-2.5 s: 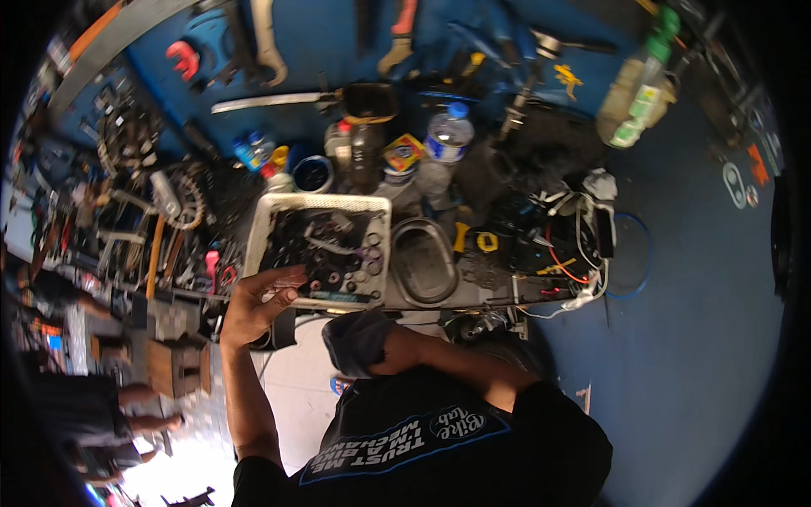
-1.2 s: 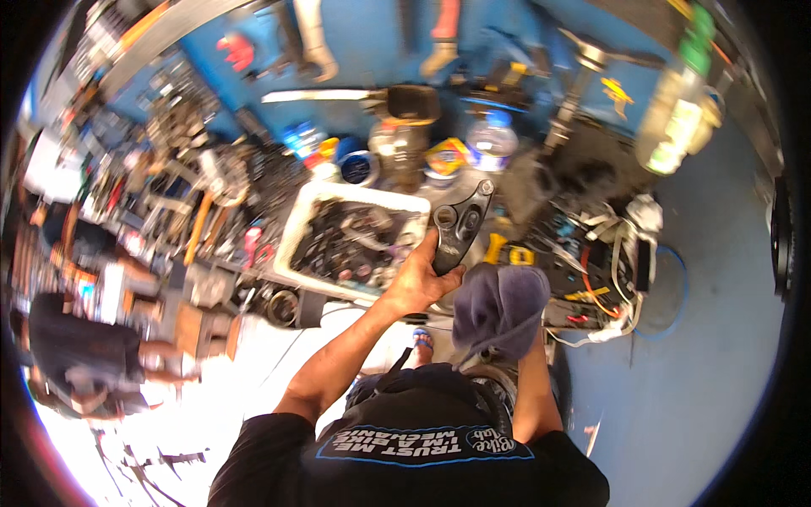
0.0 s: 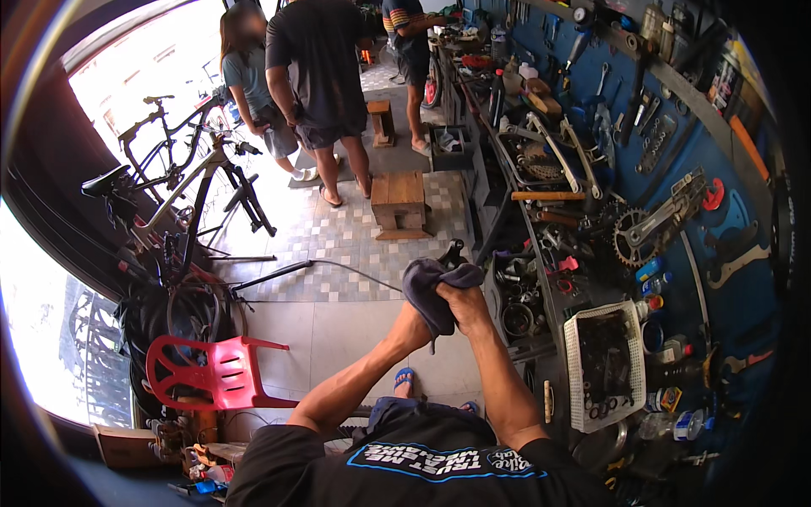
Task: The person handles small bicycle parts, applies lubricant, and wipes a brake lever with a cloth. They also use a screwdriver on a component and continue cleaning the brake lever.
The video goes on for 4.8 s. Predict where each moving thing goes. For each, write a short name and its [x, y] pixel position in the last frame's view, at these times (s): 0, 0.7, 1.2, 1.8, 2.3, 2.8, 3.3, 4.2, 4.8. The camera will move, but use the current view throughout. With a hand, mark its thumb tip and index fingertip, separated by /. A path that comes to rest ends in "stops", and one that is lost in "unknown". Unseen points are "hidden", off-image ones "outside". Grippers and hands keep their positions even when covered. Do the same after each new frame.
black metal bicycle lever (linkage arm): [451, 257] [471, 277] [448, 264] [429, 248] [398, 238] [392, 268] [429, 268] [456, 299] [478, 297]
grey-purple cleaning cloth: [433, 289] [452, 308] [455, 316] [449, 292] [425, 279] [471, 315] [457, 314] [481, 306] [491, 330]
left hand: [450, 314]/[454, 289] [455, 340]/[464, 317] [439, 258]/[460, 263] [400, 242]/[438, 239] [361, 237]/[405, 223] [327, 234]/[376, 225] [381, 232]/[433, 235] [462, 312]/[460, 293] [469, 306]/[469, 307]
right hand: [435, 284]/[436, 276] [450, 311]/[450, 295] [452, 289]/[450, 278] [434, 292]/[441, 269] [429, 259]/[425, 253] [482, 288]/[465, 292] [432, 315]/[444, 286] [476, 300]/[473, 287] [495, 322]/[500, 297]

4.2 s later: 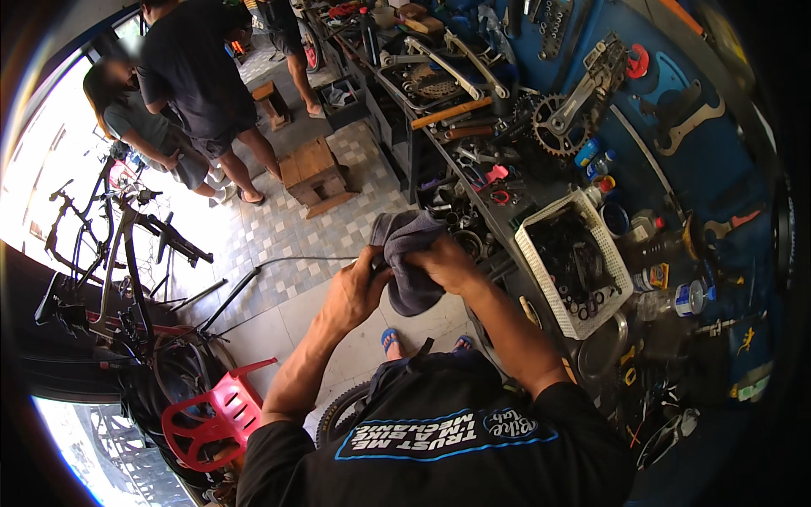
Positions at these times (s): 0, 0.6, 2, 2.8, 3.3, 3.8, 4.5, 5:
black metal bicycle lever (linkage arm): [379, 260] [395, 253] [399, 238] [447, 256] [488, 281] [509, 278] [472, 270] [481, 240]
grey-purple cleaning cloth: [408, 257] [426, 279] [444, 255] [463, 248] [500, 266] [511, 253] [581, 315] [621, 423]
left hand: [391, 271]/[381, 252] [387, 267]/[392, 266] [405, 269]/[392, 240] [441, 281]/[442, 241] [485, 303]/[493, 269] [503, 298]/[511, 252] [466, 287]/[493, 273] [474, 270]/[481, 223]
right hand: [399, 253]/[392, 241] [429, 269]/[422, 242] [452, 223]/[447, 210] [454, 247]/[455, 233] [504, 266]/[504, 252] [507, 263]/[507, 252] [576, 310]/[579, 302] [619, 425]/[620, 429]

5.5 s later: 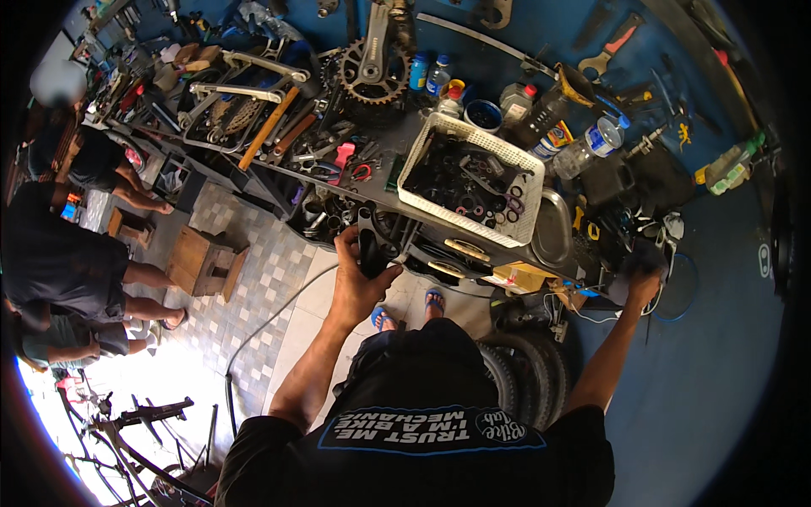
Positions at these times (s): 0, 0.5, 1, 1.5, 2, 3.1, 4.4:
black metal bicycle lever (linkage arm): [369, 247] [356, 243] [375, 224] [415, 233] [384, 218] [350, 235] [375, 251]
grey-purple cleaning cloth: [640, 267] [643, 274] [633, 233] stops
left hand: [395, 268]/[360, 231] [374, 249]/[347, 224] [390, 232]/[375, 204] [405, 222]/[394, 210] [373, 220]/[358, 196] [344, 245]/[318, 211] [383, 257]/[348, 232]
right hand: [637, 262]/[649, 267] [662, 271]/[673, 275] [585, 191]/[595, 174] [479, 147]/[485, 130] [479, 147]/[485, 129] [404, 255]/[360, 210] [493, 130]/[490, 124]

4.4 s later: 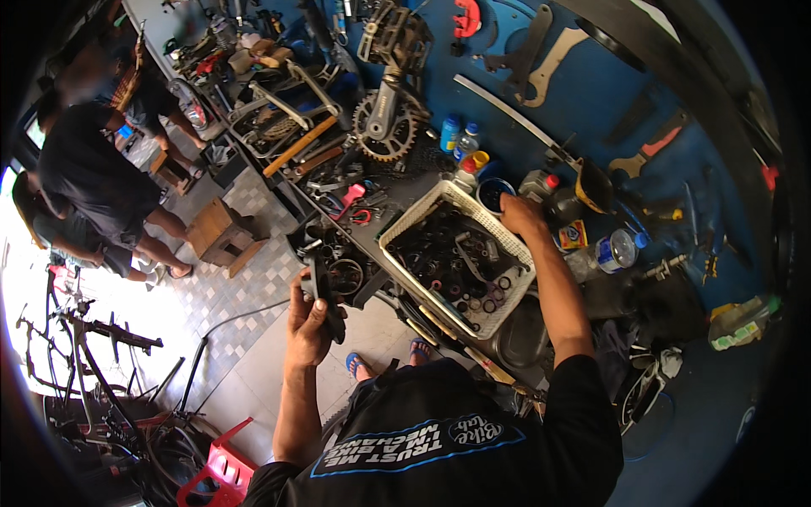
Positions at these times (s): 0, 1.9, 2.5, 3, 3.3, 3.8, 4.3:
black metal bicycle lever (linkage arm): [324, 294] [289, 293] [285, 283] [285, 285] [282, 282] [275, 280] [283, 282]
left hand: [325, 302]/[311, 268] [276, 283]/[283, 258] [271, 282]/[274, 252] [272, 296]/[270, 265] [260, 278]/[272, 257] [271, 247]/[295, 245] [279, 252]/[299, 242]
right hand: [506, 214]/[506, 207] [344, 306]/[312, 276] [343, 282]/[306, 269] [350, 272]/[298, 268] [337, 286]/[296, 269] [350, 260]/[301, 279] [352, 286]/[307, 283]

